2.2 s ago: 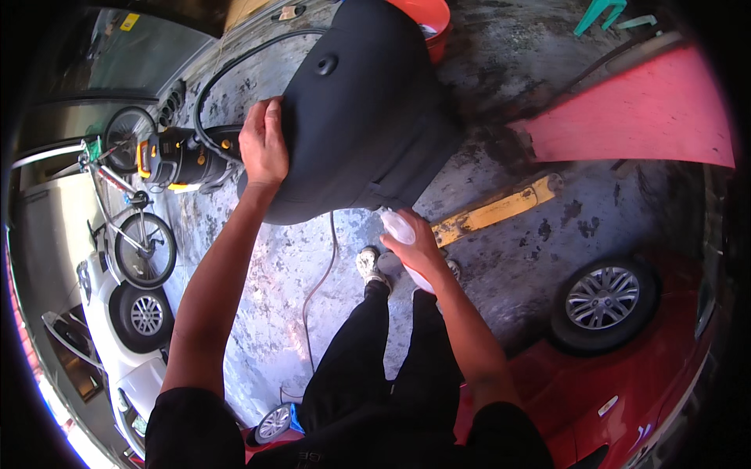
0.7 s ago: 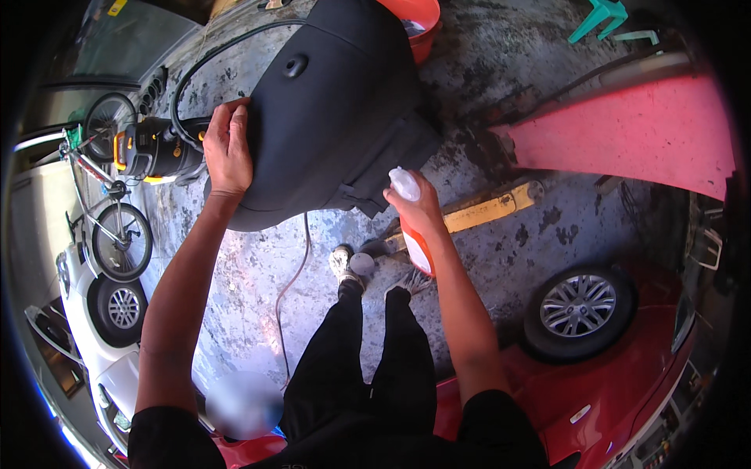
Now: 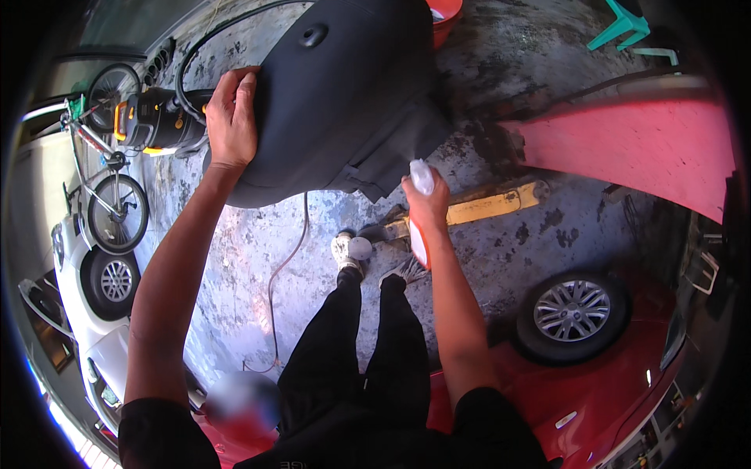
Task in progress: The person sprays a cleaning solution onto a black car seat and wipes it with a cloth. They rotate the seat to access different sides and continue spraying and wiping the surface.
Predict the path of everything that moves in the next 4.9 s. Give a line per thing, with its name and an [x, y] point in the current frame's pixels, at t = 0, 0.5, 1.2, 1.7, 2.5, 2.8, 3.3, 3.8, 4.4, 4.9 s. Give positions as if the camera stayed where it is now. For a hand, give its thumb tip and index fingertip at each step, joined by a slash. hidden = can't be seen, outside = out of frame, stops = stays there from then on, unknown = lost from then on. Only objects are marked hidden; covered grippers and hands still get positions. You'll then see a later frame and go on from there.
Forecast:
orange spray bottle with white trigger: [418, 232] [393, 247] [404, 263] [406, 267] [425, 203] [428, 217] [465, 218] [449, 245] [453, 212] [479, 229]
black fabric flap of the car seat: [399, 150] [399, 150] [390, 158] [410, 174] [429, 173] [432, 177] stops
left hand: [246, 75]/[254, 68] [245, 76]/[251, 69] [380, 174]/[375, 163] [425, 232]/[430, 214] [445, 241]/[444, 237] [443, 247]/[440, 241] [445, 269]/[443, 265] [448, 281]/[447, 278] stops
right hand: [404, 178]/[415, 172] [379, 199]/[391, 193] [400, 228]/[408, 221] [410, 231]/[422, 223] [405, 206]/[410, 193] [408, 222]/[415, 210] [432, 178]/[441, 170] [431, 246]/[437, 236] [439, 212]/[444, 203] [454, 208]/[459, 198]

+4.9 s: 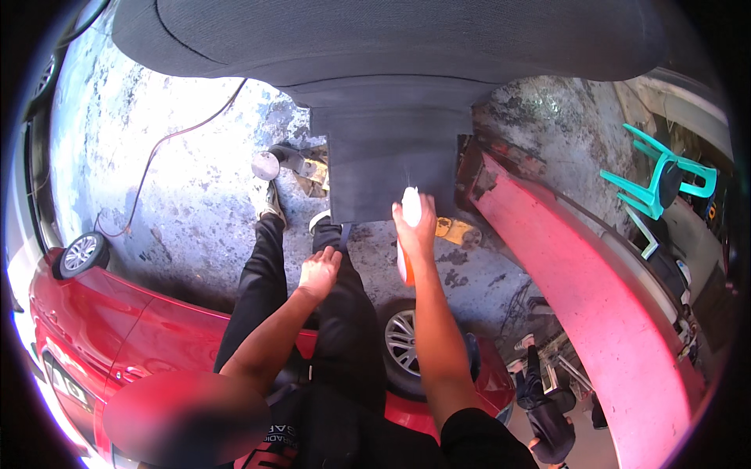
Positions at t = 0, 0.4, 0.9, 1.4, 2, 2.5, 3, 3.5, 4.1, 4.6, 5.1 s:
orange spray bottle with white trigger: [406, 244] [427, 219] [414, 246] [415, 271] [432, 243] [402, 200] [383, 211] [439, 188] [388, 190] [332, 196] [337, 237]
black fabric flap of the car seat: [392, 158] [392, 158] [392, 163] [393, 165] [393, 164] [386, 156] [359, 139] [369, 110] [360, 109] [382, 107] [385, 108]
left hand: [335, 265]/[334, 262] [335, 265]/[334, 262] [323, 262]/[325, 257] [319, 257]/[321, 254] [322, 255]/[324, 252] [323, 239]/[321, 237] [335, 146]/[337, 118] [337, 153]/[343, 106] [335, 164]/[339, 106] [333, 154]/[335, 98] [241, 240]/[249, 218]
right hand: [397, 205]/[409, 200] [421, 180]/[434, 179] [400, 233]/[413, 228] [411, 251]/[424, 246] [434, 201]/[446, 199] [382, 182]/[401, 170] [380, 133]/[400, 130] [429, 94]/[447, 96] [386, 102]/[401, 94] [319, 139]/[332, 127] [362, 193]/[380, 181]

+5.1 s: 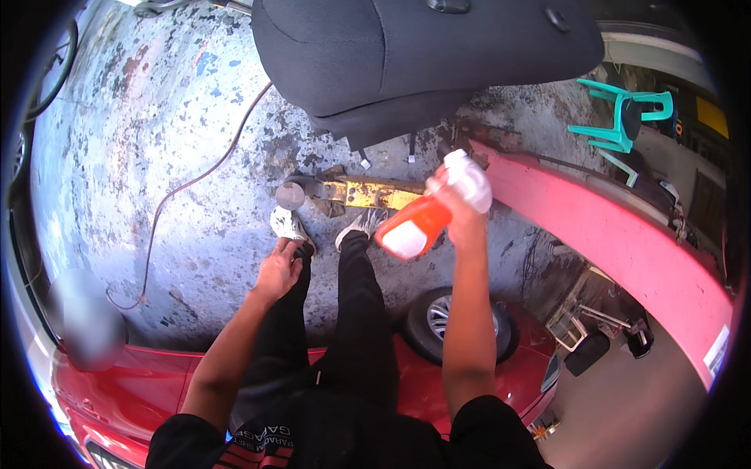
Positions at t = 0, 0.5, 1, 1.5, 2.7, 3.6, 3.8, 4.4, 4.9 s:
orange spray bottle with white trigger: [422, 220] [385, 243] [360, 249] [367, 234] [330, 192] [329, 217] [323, 209] [328, 217] [360, 175]
black fabric flap of the car seat: [393, 123] [393, 123] [393, 123] [393, 123] [398, 112] [361, 137] [368, 124] [377, 129] [384, 121]
left hand: [298, 265]/[300, 244] [383, 288]/[371, 225] [373, 244]/[362, 221] [370, 231]/[364, 221] [370, 187]/[361, 175] [355, 197]/[341, 185] [356, 188]/[343, 174] [345, 202]/[336, 184] [380, 172]/[378, 149]
right hand: [434, 183]/[444, 172] [354, 229]/[375, 217] [373, 285]/[389, 226] [396, 194]/[403, 185] [361, 170]/[368, 157] [391, 137]/[385, 128] [368, 83]/[375, 73] [351, 104]/[359, 110] [355, 106]/[368, 100]

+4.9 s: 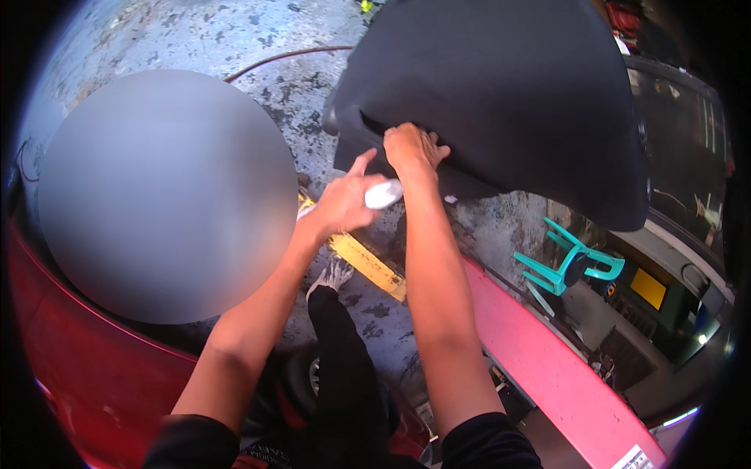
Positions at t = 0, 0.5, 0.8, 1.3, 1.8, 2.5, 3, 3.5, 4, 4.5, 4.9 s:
orange spray bottle with white trigger: [352, 202] [369, 201] [362, 204] [368, 208] [370, 199] [372, 278] [356, 294] [386, 301] [417, 345] [276, 271] [223, 174]
black fabric flap of the car seat: [411, 164] [427, 175] stops
left hand: [376, 212]/[389, 187] [396, 179]/[395, 160] [387, 175]/[384, 155] [392, 181]/[383, 165] [399, 163]/[385, 148] [407, 256]/[388, 235] [387, 264]/[374, 254] [426, 276]/[409, 266] [504, 398]/[477, 286] [321, 197]/[302, 164] [285, 27]/outside
right hand: [392, 130]/[402, 134] [455, 202]/[470, 205] [473, 196]/[480, 193] [471, 174]/[473, 171] [470, 168]/[475, 175] [345, 308]/[366, 261] [326, 304]/[351, 268] [356, 307]/[384, 275] [343, 324]/[417, 283] [241, 281]/[286, 235] [191, 191]/[262, 140]

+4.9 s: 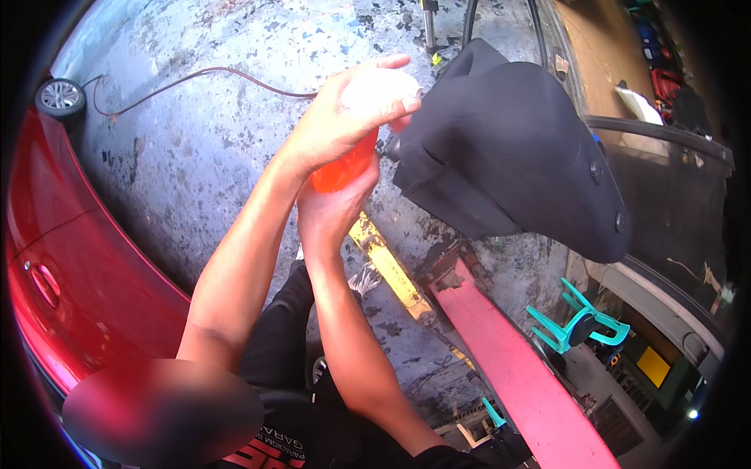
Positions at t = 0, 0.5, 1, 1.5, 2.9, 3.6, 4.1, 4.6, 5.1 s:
orange spray bottle with white trigger: [349, 155] [330, 173] [396, 228] [420, 301] [503, 341] [511, 344] [534, 349] [553, 316] [530, 294]
left hand: [411, 101]/[413, 64] [368, 131]/[359, 116] [445, 216]/[440, 167] [392, 351]/[393, 282] [480, 366]/[481, 316] [496, 373]/[492, 329] [481, 363]/[486, 333] [373, 317]/[367, 302] [336, 318]/[332, 306]
right hand: [310, 162]/[367, 145] [303, 181]/[340, 175] [370, 233]/[377, 214] [401, 315]/[418, 285] [545, 310]/[557, 295] [551, 311]/[551, 298] [574, 308]/[569, 297] [598, 278]/[592, 267] [574, 258]/[569, 249]

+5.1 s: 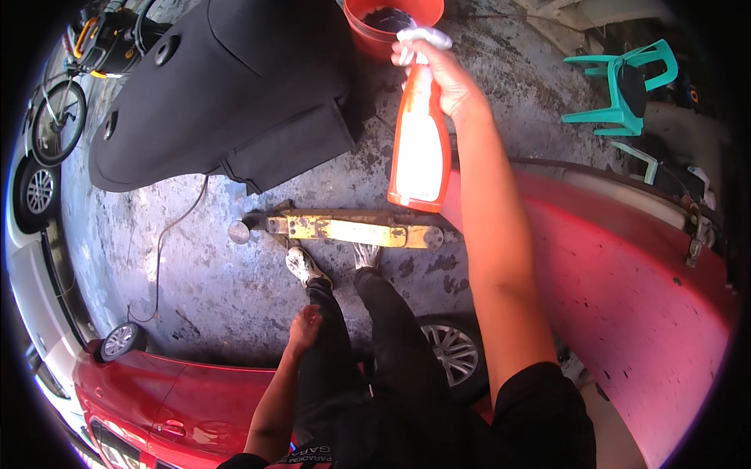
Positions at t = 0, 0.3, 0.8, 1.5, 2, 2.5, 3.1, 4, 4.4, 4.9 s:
orange spray bottle with white trigger: [420, 138] [414, 145] [410, 177] [277, 287] [103, 289] [30, 280] hidden [72, 58] hidden hidden
left hand: [319, 317]/[315, 308] [317, 322]/[315, 314] [317, 321]/[316, 313] [248, 347]/[246, 337] [158, 313]/[157, 300] unknown
right hand: [403, 41]/[397, 41] [401, 61]/[404, 64] [399, 100]/[402, 103] [240, 205]/[260, 161] [137, 222]/[155, 181] unknown

